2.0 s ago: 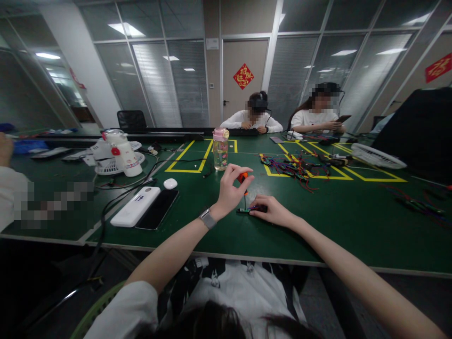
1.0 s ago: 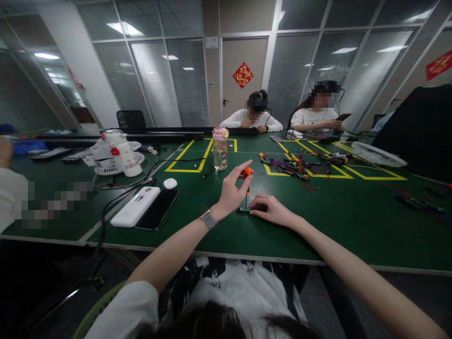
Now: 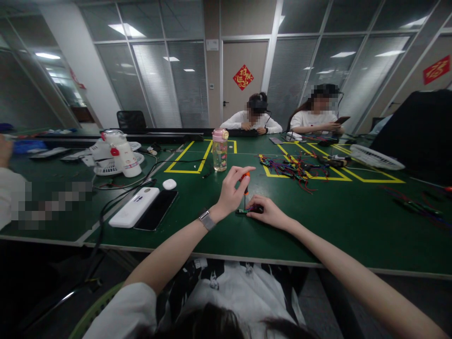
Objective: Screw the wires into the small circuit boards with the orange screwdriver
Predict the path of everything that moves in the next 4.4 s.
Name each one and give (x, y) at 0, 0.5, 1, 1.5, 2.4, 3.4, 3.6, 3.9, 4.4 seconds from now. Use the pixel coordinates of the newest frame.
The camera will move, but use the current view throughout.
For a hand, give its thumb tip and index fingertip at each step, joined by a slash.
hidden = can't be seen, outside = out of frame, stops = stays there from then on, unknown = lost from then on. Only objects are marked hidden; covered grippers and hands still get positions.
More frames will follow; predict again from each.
left hand: (248, 177)/(255, 170) (252, 179)/(254, 169) (253, 180)/(255, 171) (250, 179)/(255, 166) (254, 181)/(257, 169) (253, 180)/(255, 169) (250, 178)/(255, 166) (255, 181)/(256, 169) (257, 183)/(260, 173)

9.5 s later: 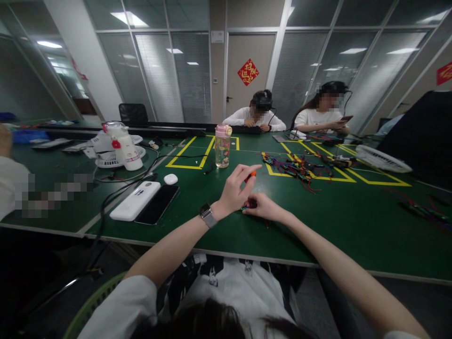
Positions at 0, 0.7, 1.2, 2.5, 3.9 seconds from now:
left hand: (255, 177)/(263, 168) (252, 175)/(258, 165) (244, 170)/(249, 168) (218, 176)/(219, 168) (258, 173)/(258, 172)
right hand: (244, 213)/(246, 209) (240, 207)/(244, 205) (242, 197)/(246, 200) (242, 197)/(244, 201) (242, 212)/(246, 211)

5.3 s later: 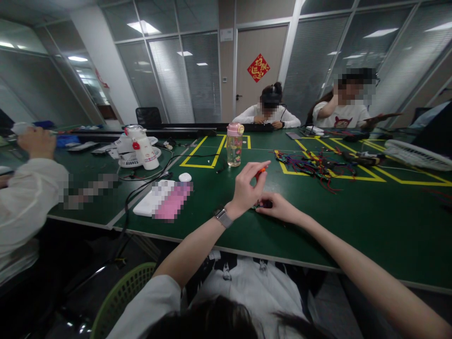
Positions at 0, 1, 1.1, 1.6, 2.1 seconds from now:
left hand: (266, 173)/(272, 164) (264, 173)/(274, 161) (265, 173)/(274, 162) (276, 186)/(277, 171) (278, 189)/(283, 170)

